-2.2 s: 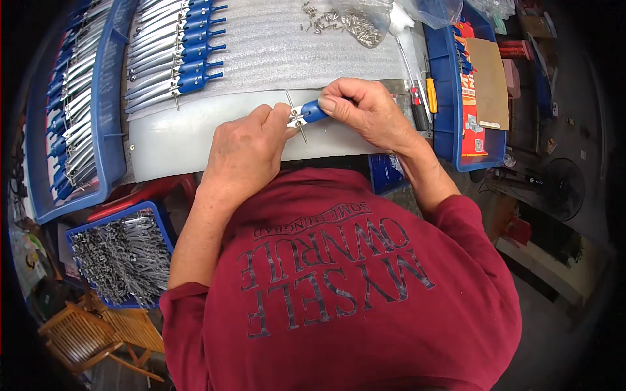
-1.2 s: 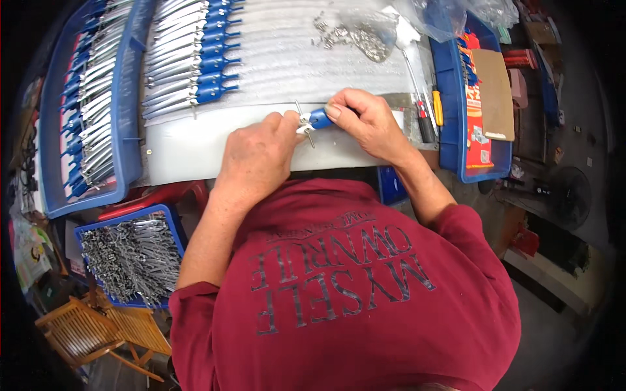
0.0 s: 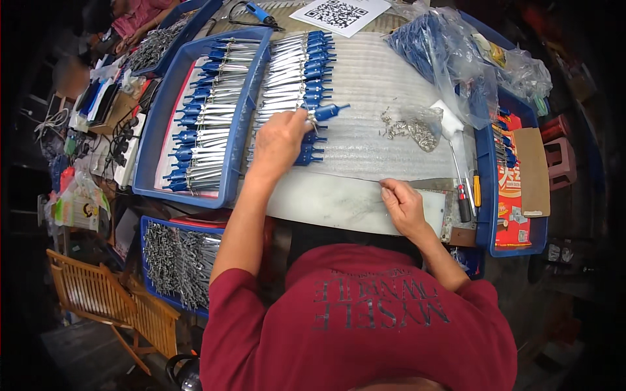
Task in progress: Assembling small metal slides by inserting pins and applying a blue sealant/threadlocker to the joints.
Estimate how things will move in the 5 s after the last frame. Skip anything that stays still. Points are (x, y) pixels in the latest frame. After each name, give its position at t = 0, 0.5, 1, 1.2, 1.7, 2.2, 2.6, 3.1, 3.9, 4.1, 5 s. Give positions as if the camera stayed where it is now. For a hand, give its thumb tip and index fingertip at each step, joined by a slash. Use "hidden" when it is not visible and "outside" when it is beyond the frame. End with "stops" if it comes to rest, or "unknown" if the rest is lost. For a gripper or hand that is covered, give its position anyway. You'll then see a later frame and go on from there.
metal compass with blue cap: (310, 118) (296, 86) (300, 82) (301, 82) (300, 84) (296, 89) hidden hidden hidden hidden hidden
left hand: (307, 128)/(306, 116) (296, 93)/(297, 85) (296, 89)/(298, 80) (296, 90)/(298, 79) (297, 91)/(298, 80) (294, 109)/(293, 109) (256, 192)/(247, 182) (187, 234)/(177, 229) (190, 271)/(184, 268) (189, 266)/(180, 262) (173, 273)/(170, 271)
right hand: (385, 190)/(385, 182) (384, 192)/(383, 186) (384, 194)/(383, 187) (383, 193)/(383, 187) (384, 193)/(383, 186) (386, 189)/(385, 183) (389, 188)/(387, 181) (389, 185)/(387, 180) (397, 177)/(394, 171) (398, 178)/(395, 172) (386, 190)/(385, 185)

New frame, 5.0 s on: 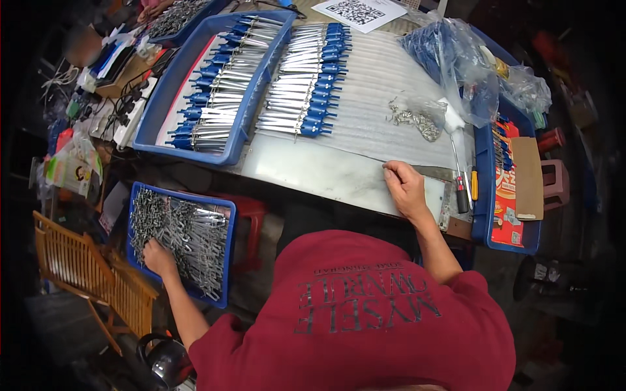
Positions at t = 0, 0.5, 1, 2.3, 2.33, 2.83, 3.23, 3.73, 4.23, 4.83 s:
two-legged metal compass body with cross screw: hidden (145, 238) (239, 191) (361, 173) (361, 173) (360, 182) (364, 180) (365, 182) stops
left hand: (157, 245)/(154, 243) (141, 241)/(137, 238) (199, 188)/(200, 180) (353, 172)/(360, 159) (353, 173)/(361, 159) (361, 176)/(361, 160) (364, 174)/(367, 161) (364, 178)/(370, 166) (367, 179)/(371, 163) (362, 175)/(364, 168)
right hand: (388, 173)/(387, 168) (387, 171)/(387, 167) (377, 166)/(374, 161) (371, 184)/(359, 190) (372, 185)/(359, 191) (367, 190)/(351, 198) (366, 190)/(359, 190) (368, 190)/(362, 191) (375, 174)/(367, 173) (373, 174)/(367, 173)

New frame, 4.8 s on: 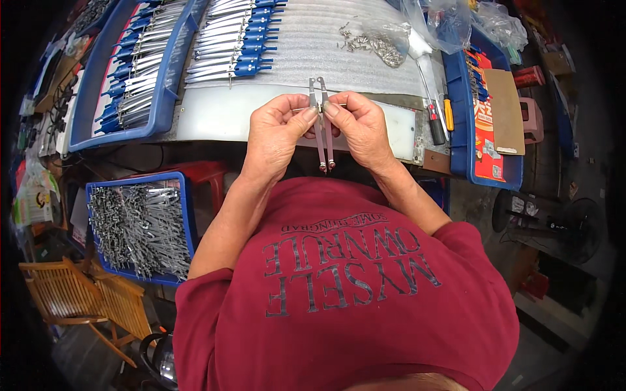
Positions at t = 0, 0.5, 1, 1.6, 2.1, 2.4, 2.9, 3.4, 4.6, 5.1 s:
two-legged metal compass body with cross screw: (322, 123) (322, 124) (321, 123) (322, 124) (322, 123) (321, 122) (321, 124) (327, 136) (322, 121) (324, 124)
left hand: (314, 111)/(316, 102) (314, 113)/(317, 105) (315, 113)/(317, 102) (314, 111)/(317, 104) (315, 110)/(318, 104) (313, 110)/(316, 103) (314, 111)/(317, 103) (323, 122)/(326, 118) (325, 124)/(329, 126) (326, 128)/(330, 128)
right hand: (327, 107)/(321, 107) (325, 111)/(322, 114) (328, 109)/(321, 111) (326, 110)/(323, 110) (326, 109)/(324, 110) (328, 107)/(322, 108) (329, 109)/(324, 112) (329, 96)/(330, 101) (349, 81)/(338, 92) (343, 88)/(337, 95)

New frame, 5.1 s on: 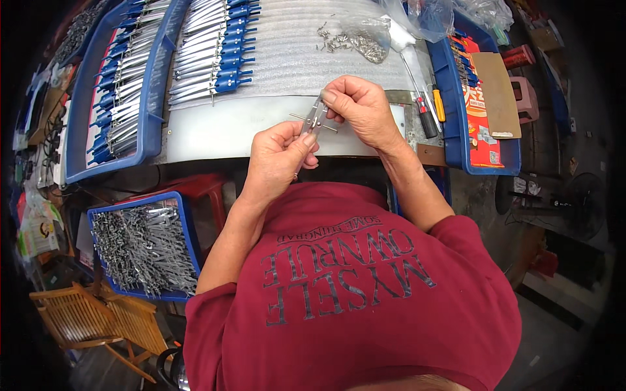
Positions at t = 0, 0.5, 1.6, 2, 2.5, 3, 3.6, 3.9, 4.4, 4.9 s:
two-legged metal compass body with cross screw: (309, 132) (314, 142) (305, 128) (312, 123) (314, 101) (304, 105) (304, 111) (305, 110) (305, 105) (311, 101)
left hand: (312, 136)/(317, 134) (307, 130)/(331, 142) (310, 137)/(305, 118) (314, 129)/(311, 114) (312, 111)/(313, 95) (302, 113)/(304, 99) (300, 119)/(304, 100) (300, 119)/(304, 101) (303, 113)/(304, 100) (308, 109)/(309, 98)
right hand: (325, 93)/(320, 100) (330, 98)/(327, 102) (334, 106)/(335, 117) (337, 103)/(338, 114) (349, 83)/(351, 91) (414, 7)/(412, 3) (377, 4)/outside (377, 3)/(384, 2) (388, 5)/(394, 4) (421, 7)/(425, 4)

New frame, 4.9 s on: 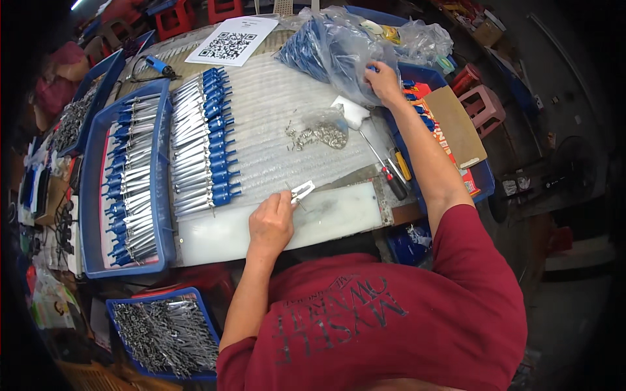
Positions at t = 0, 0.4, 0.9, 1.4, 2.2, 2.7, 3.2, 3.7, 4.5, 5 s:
two-legged metal compass body with cross screw: (291, 198) (286, 198) (292, 216) (296, 222) (296, 227) (304, 235) (306, 245) (311, 248) (306, 242) (306, 241)
blue plastic compass cap: (372, 68) (348, 134) (335, 192) (343, 187) (339, 208) (333, 225) (331, 234) (329, 243) (324, 232) (326, 231)
left hand: (290, 205)/(288, 197) (289, 206)/(284, 195) (295, 223)/(290, 209) (298, 228)/(294, 217) (298, 233)/(294, 221) (305, 243)/(302, 229) (307, 252)/(303, 237) (311, 255)/(310, 243) (308, 249)/(304, 235) unknown
right hand: (364, 72)/(367, 67) (346, 148)/(331, 123) (339, 191)/(323, 182) (341, 190)/(327, 176) (334, 220)/(330, 201) (331, 237)/(322, 219) unknown

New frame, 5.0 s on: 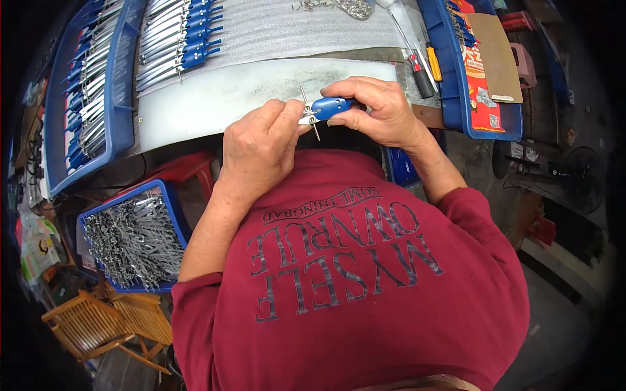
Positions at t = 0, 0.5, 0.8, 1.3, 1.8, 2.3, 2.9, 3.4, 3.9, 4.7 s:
two-legged metal compass body with cross screw: (301, 117) (301, 116) (299, 116) (299, 115) (299, 113) (299, 113) (299, 112) (298, 109) (291, 101) (290, 98)
blue plastic compass cap: (330, 108) (328, 108) (327, 106) (329, 105) (329, 103) (329, 104) (330, 103) (328, 99) (321, 91) (319, 88)
right hand: (331, 123)/(326, 96) (330, 123)/(325, 95) (328, 123)/(321, 94) (330, 120)/(323, 91) (330, 122)/(321, 92) (331, 119)/(324, 91) (331, 119)/(323, 92) (330, 114)/(322, 87) (326, 106)/(318, 75) (327, 99)/(321, 74)

